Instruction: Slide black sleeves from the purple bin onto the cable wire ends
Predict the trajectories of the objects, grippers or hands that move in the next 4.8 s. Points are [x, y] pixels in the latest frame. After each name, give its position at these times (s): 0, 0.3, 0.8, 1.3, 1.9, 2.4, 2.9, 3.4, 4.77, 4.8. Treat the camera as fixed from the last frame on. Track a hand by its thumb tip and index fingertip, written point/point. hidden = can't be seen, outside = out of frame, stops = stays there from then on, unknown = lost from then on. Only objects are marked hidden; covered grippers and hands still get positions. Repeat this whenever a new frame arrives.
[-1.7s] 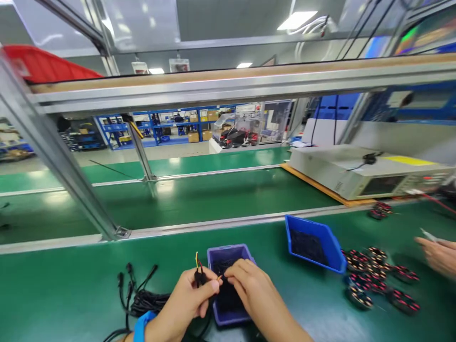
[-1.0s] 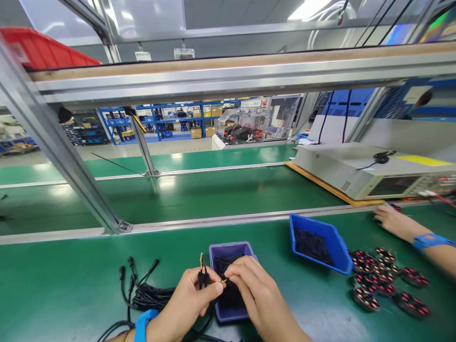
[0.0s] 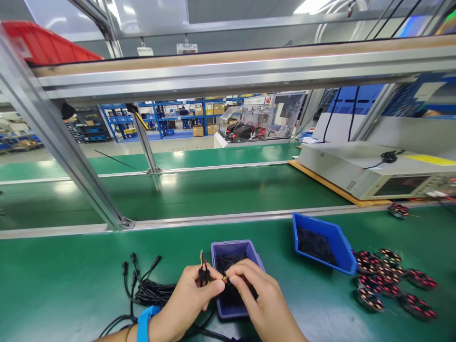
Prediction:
small black sleeve: [226, 277] [226, 273] [229, 282] [230, 291] [230, 296] [227, 291] [226, 295] hidden hidden hidden
left hand: [229, 276]/[223, 287] [226, 271]/[219, 285] [230, 279]/[222, 290] [233, 288]/[224, 300] [232, 299]/[225, 307] [230, 289]/[224, 290] [231, 298]/[219, 284] [222, 269]/[224, 276] [231, 274]/[227, 282] [231, 274]/[227, 282]
right hand: [235, 269]/[227, 281] [235, 270]/[225, 267] [235, 268]/[230, 275] [230, 273]/[231, 253] [228, 279]/[226, 264] [236, 284]/[224, 281] [230, 293]/[218, 293] [239, 274]/[233, 272] [243, 270]/[234, 279] [242, 270]/[233, 280]

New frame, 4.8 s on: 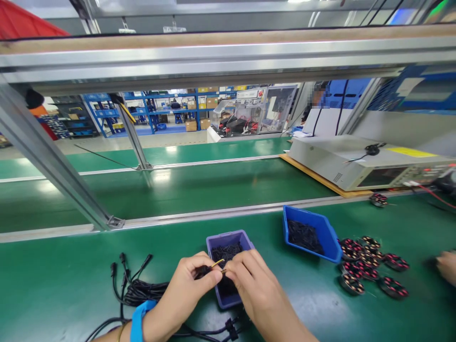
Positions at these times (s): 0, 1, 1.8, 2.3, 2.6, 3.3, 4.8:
small black sleeve: [226, 271] [227, 272] [224, 272] [223, 273] [224, 273] [225, 286] hidden
left hand: [223, 269]/[219, 277] [227, 269]/[218, 283] [225, 266]/[215, 281] [226, 266]/[214, 282] [224, 266]/[214, 280] [223, 278]/[216, 283] [219, 271]/[214, 279]
right hand: [233, 266]/[225, 275] [231, 263]/[226, 265] [229, 261]/[223, 262] [224, 263]/[222, 263] [224, 263]/[223, 266] [229, 261]/[225, 277] [236, 262]/[230, 274]

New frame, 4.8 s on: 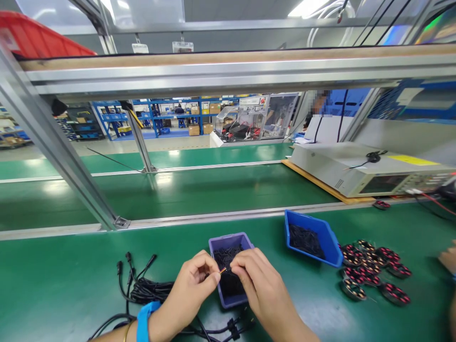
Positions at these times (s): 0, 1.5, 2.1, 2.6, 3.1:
left hand: [222, 270]/[218, 278] [228, 270]/[222, 278] [231, 274]/[224, 281] [232, 273]/[223, 281] [227, 276]/[222, 279]
right hand: [239, 262]/[233, 273] [230, 261]/[228, 262] [233, 255]/[230, 262] [229, 258]/[227, 265] [227, 265]/[223, 274]

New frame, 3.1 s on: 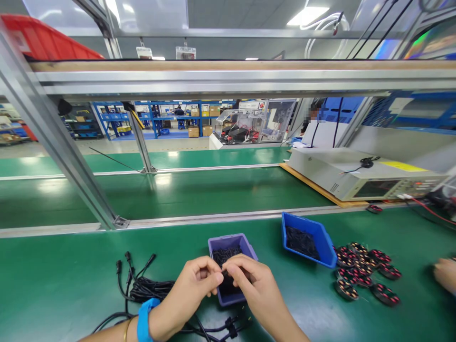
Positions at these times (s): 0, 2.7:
bundled black cables with colored wire ends: [152, 291] [124, 192]

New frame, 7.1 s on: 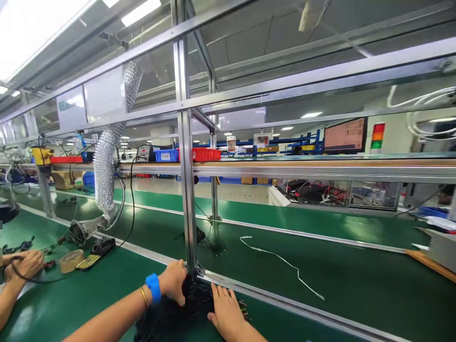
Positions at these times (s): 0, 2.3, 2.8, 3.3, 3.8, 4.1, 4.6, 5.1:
left hand: [182, 303]/[188, 275] outside outside outside outside outside outside outside
right hand: [211, 313]/[211, 282] outside outside outside outside outside outside outside

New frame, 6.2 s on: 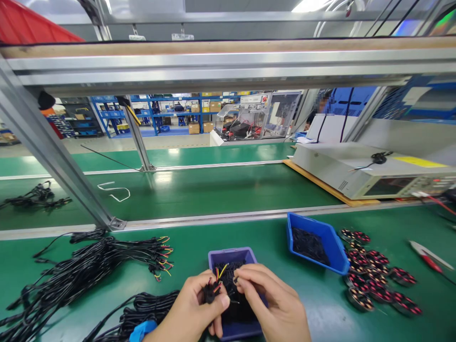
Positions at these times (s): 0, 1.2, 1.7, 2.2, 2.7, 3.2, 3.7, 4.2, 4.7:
small black sleeve: [234, 281] [228, 295] [225, 305] hidden hidden hidden hidden hidden hidden
small black sleeve: hidden hidden hidden hidden [227, 279] [223, 283] [224, 283] [222, 284] [220, 287]
left hand: [234, 292]/[224, 302] [236, 298]/[223, 300] [230, 301]/[224, 292] [226, 291]/[219, 286] [227, 288]/[217, 289] [226, 287]/[217, 289] [222, 282]/[213, 288] [223, 282]/[212, 289] [224, 285]/[216, 291]
right hand: [241, 276]/[232, 274] [235, 289]/[227, 294] [231, 296]/[228, 308] [229, 287]/[230, 287] [230, 278]/[227, 285] [228, 278]/[220, 288] [235, 284]/[228, 289] [234, 282]/[228, 289] [231, 281]/[222, 290]

